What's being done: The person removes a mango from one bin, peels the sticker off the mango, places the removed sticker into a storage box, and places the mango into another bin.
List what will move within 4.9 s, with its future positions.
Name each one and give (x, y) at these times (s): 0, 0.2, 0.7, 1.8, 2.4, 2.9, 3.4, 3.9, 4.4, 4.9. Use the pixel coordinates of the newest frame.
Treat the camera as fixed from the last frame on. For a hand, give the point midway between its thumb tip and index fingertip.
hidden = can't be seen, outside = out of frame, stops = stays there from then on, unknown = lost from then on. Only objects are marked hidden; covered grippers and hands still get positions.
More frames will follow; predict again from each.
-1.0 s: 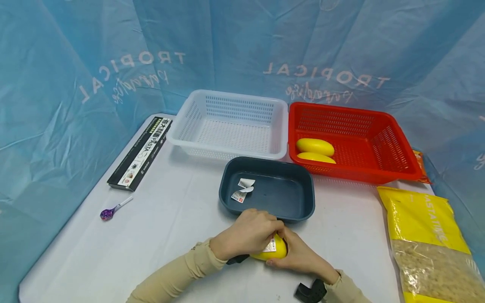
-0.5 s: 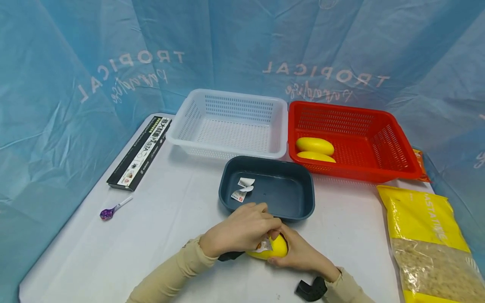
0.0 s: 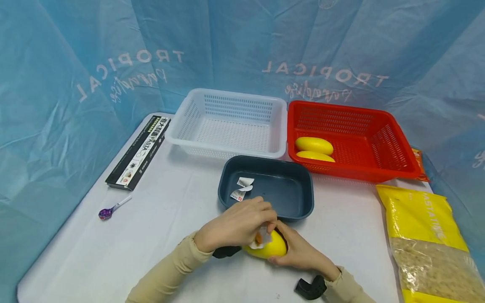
white and orange fruit sticker: (261, 238) (264, 213) (260, 198) stops
left hand: (257, 223) (256, 202) (255, 192) (261, 201) (265, 199) (273, 205) (272, 213) (266, 221) (269, 241) (267, 244)
right hand: (259, 241) (257, 241) (256, 242) (257, 241) (256, 241) (257, 239) (259, 239) (280, 219) (320, 183) (362, 169)

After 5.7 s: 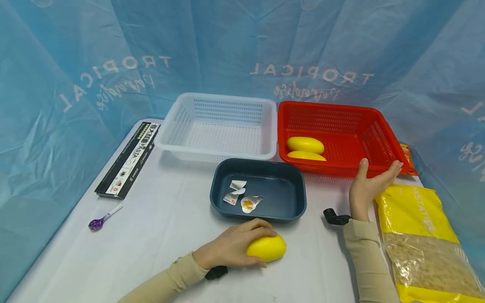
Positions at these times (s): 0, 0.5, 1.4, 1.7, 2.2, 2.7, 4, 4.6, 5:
yellow mango: (262, 247) (263, 248) (284, 219) (294, 199) (307, 162) (312, 144) (316, 127) (310, 128) (309, 127)
left hand: (266, 249) (263, 249) (281, 222) (291, 201) (303, 163) (308, 143) (312, 121) (307, 124) (304, 123)

